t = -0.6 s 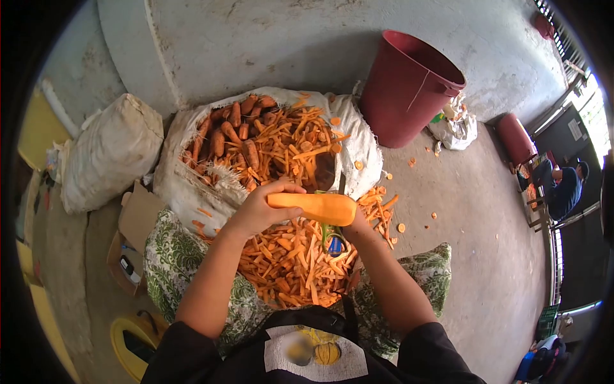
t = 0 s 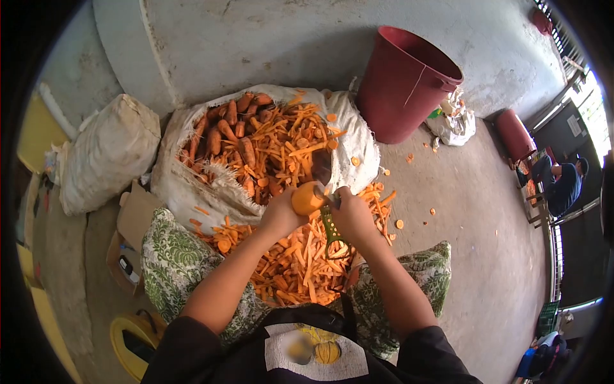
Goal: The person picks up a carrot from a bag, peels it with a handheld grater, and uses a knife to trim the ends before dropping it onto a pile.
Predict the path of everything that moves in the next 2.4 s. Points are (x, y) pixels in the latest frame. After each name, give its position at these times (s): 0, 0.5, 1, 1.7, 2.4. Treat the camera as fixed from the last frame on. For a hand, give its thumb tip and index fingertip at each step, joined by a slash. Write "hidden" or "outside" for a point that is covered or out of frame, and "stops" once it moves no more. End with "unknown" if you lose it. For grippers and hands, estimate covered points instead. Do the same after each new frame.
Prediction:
large peeled carrot: (306, 199) (310, 197) (313, 199) (321, 215) (321, 175)
green handheld grater and knife: (331, 225) (328, 229) (332, 229) (339, 236) (428, 186)
left hand: (311, 220)/(305, 200) (309, 213)/(299, 197) (312, 217)/(306, 198) (323, 236)/(324, 206) (342, 179)/(330, 184)
right hand: (333, 203)/(340, 198) (329, 207)/(337, 206) (329, 209)/(338, 204) (334, 202)/(338, 203) (442, 168)/(435, 175)

